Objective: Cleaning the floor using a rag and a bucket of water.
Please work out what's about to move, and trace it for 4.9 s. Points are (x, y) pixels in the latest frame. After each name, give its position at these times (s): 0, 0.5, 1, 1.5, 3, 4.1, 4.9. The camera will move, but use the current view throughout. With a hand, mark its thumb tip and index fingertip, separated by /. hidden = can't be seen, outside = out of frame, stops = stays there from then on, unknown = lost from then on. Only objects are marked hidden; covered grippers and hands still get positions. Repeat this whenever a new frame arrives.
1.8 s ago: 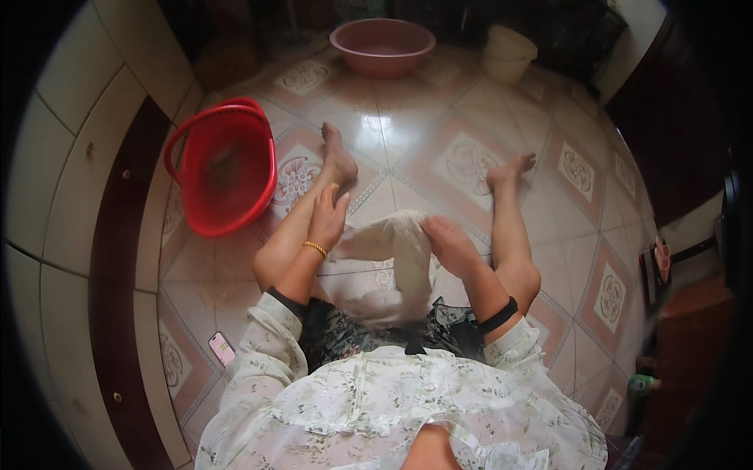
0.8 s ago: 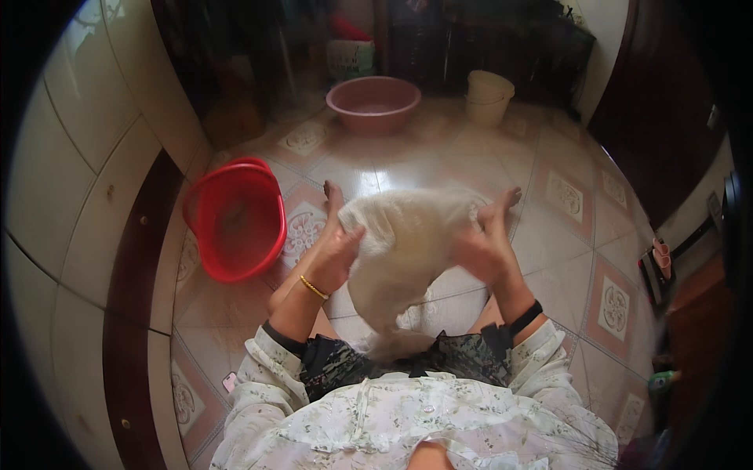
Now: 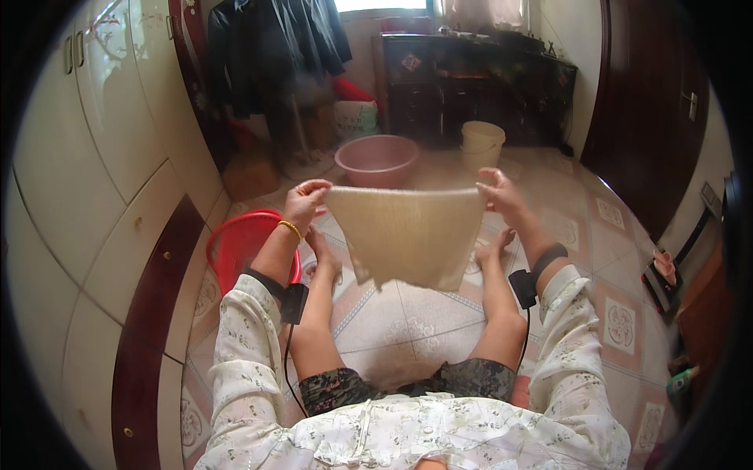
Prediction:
beige cloth rag: (406, 235) (405, 297) (418, 307) (396, 328) (408, 328) (448, 315) (446, 297)
left hand: (324, 192)/(330, 188) (327, 305)/(334, 296) (409, 315)/(406, 294) (394, 357)/(384, 336) (406, 344)/(403, 322) (444, 328)/(445, 307) (396, 337)/(393, 318)
right hand: (476, 188)/(479, 174) (486, 316)/(475, 308) (431, 313)/(429, 291) (411, 358)/(401, 338) (408, 351)/(409, 331) (448, 329)/(456, 311) (469, 290)/(462, 279)

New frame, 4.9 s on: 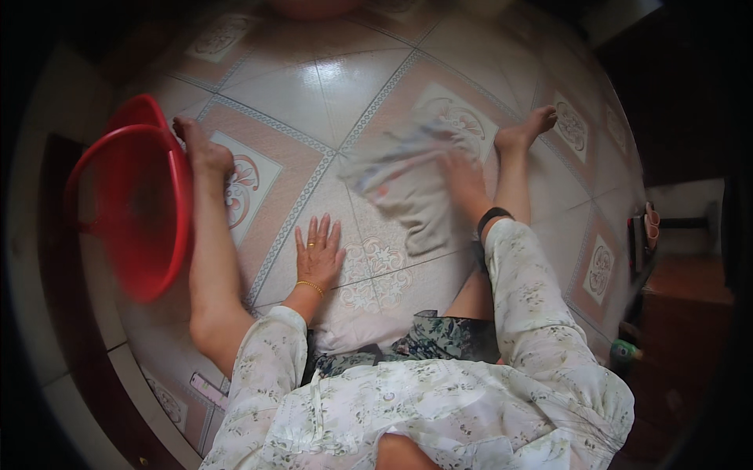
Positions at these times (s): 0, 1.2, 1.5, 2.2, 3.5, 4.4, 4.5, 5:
beige cloth rag: (414, 182) (396, 242) (401, 257) (410, 246) (439, 210) (462, 208) (453, 222) (438, 249)
left hand: (344, 252)/(338, 223) (347, 249)/(342, 220) (338, 247)/(335, 223) (374, 254)/(361, 238) (417, 216)/(414, 196) (437, 226)/(441, 212) (427, 243)/(432, 230) (447, 282)/(465, 264)
right hand: (449, 178)/(440, 159) (381, 259)/(386, 231) (371, 289)/(369, 259) (391, 275)/(385, 255) (428, 230)/(433, 202) (446, 242)/(456, 217) (436, 264)/(444, 238) (465, 282)/(465, 270)

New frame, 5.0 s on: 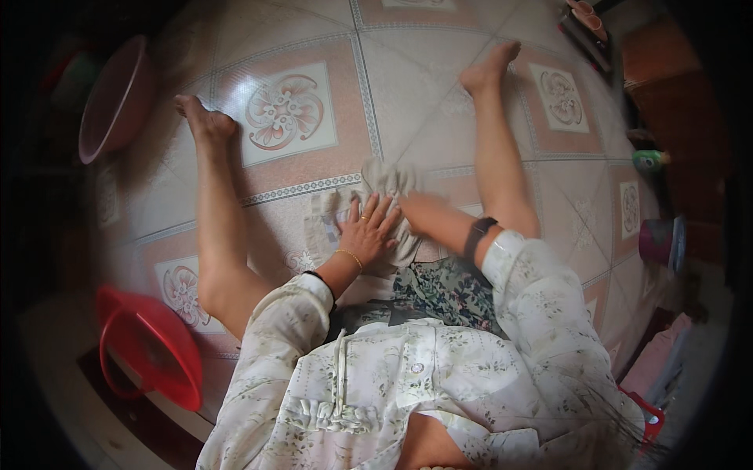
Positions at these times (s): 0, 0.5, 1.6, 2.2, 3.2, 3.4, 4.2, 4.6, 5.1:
beige cloth rag: (362, 211) (345, 149) (398, 176) (496, 148) (545, 352) (564, 331) (553, 222) (499, 376) (475, 397)
left hand: (391, 234)/(395, 207) (352, 144)/(347, 111) (441, 205)/(452, 176) (412, 166)/(415, 141) (397, 174)/(399, 149) (394, 174)/(396, 149) (360, 168)/(362, 141) (353, 180)/(358, 154) (347, 167)/(351, 143)
right hand: (412, 219)/(406, 207) (360, 129)/(367, 113) (542, 183)/(544, 176) (502, 119)/(515, 104) (527, 360)/(535, 363) (550, 336)/(557, 335) (553, 232)/(566, 221) (484, 380)/(490, 384) (478, 406)/(480, 412)

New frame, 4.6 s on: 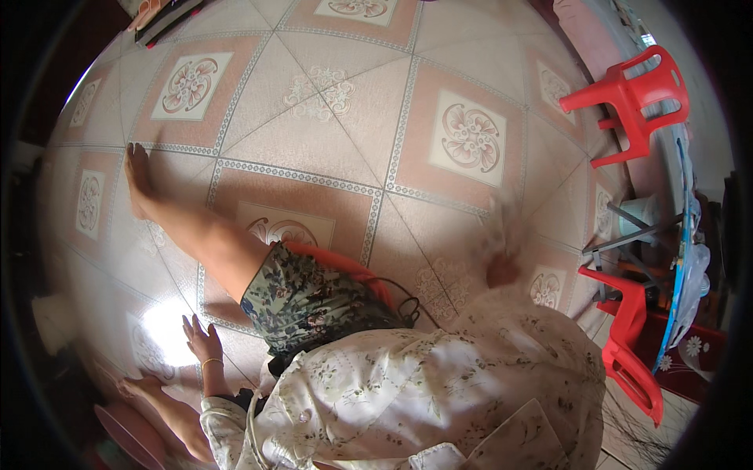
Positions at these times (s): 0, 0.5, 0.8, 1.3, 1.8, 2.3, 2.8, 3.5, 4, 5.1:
beige cloth rag: (500, 233) (514, 263) (507, 160) (272, 135) (227, 268) (229, 266) (211, 335) (203, 332) (219, 336) (194, 317)
orange and white seat pad: (339, 266) (339, 266) (339, 266) (339, 266) (339, 266) (339, 266) (339, 266) (269, 334) (268, 335) (231, 339)
left hand: (209, 329)/(193, 316) (198, 331)/(184, 319) (196, 348)/(181, 337) (224, 341)/(211, 331) (245, 336)/(222, 329) (256, 281)/(236, 266) (235, 338)/(208, 340) (221, 333)/(203, 334) (240, 348)/(231, 344) (205, 326)/(198, 318)
right hand: (489, 257)/(501, 250) (521, 269)/(531, 268) (510, 171)/(516, 166) (267, 166)/(260, 157) (179, 170)/(176, 163) (221, 286)/(214, 281) (243, 328)/(219, 331) (279, 322)/(280, 320) (277, 325)/(278, 323) (237, 340)/(232, 331)

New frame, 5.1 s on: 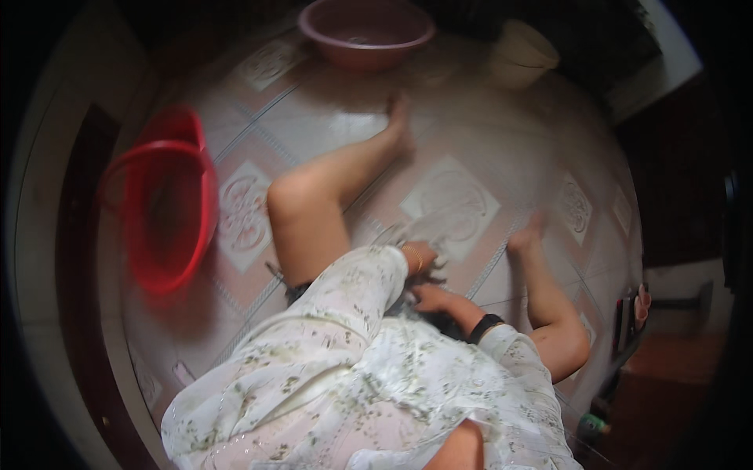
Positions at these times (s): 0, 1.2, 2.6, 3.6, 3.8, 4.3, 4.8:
beige cloth rag: (426, 241) (162, 228) (162, 228) hidden hidden hidden hidden
orange and white seat pad: (408, 303) (395, 291) (424, 219) (430, 204) (477, 130) hidden hidden
left hand: (427, 273)/(433, 263) (244, 208)/(237, 189) (247, 247)/(231, 247) (479, 135)/(464, 155) (479, 136)/(463, 154) (471, 141)/(459, 161) (286, 232)/(264, 229)
right hand: (406, 311)/(408, 297) (398, 303)/(400, 302) (418, 247)/(416, 248) (432, 243)/(427, 246) (461, 155)/(463, 145) (507, 132)/(500, 136) (567, 82)/(564, 77)

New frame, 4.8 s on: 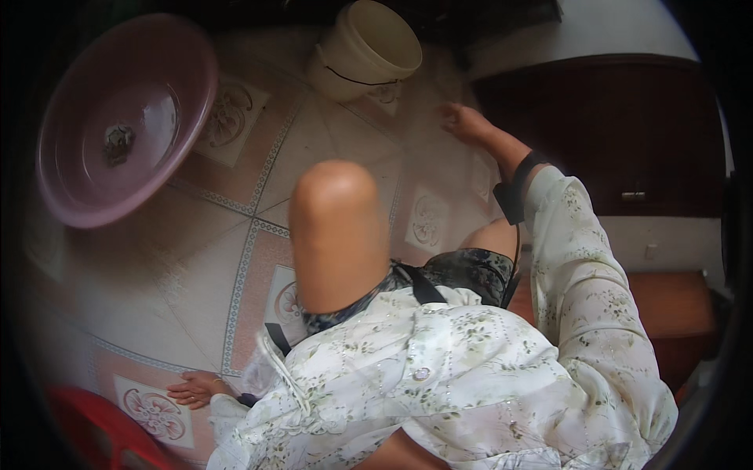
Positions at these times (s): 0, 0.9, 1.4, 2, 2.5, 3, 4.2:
cream plastic bucket: (365, 53) (370, 48) (385, 51) (383, 54) (376, 52) (320, 48) (293, 28)
left hand: (181, 379)/(167, 391) (210, 357)/(203, 376) (220, 286)/(194, 286) (385, 47)/(360, 51) (356, 40)/(340, 44) (277, 60)/(274, 68) (233, 86)/(234, 83)
right hand: (441, 126)/(437, 110) (403, 77)/(398, 71) (408, 85)/(407, 81) (428, 66)/(441, 54) (429, 63)/(421, 61) (410, 15)/(391, 17) outside

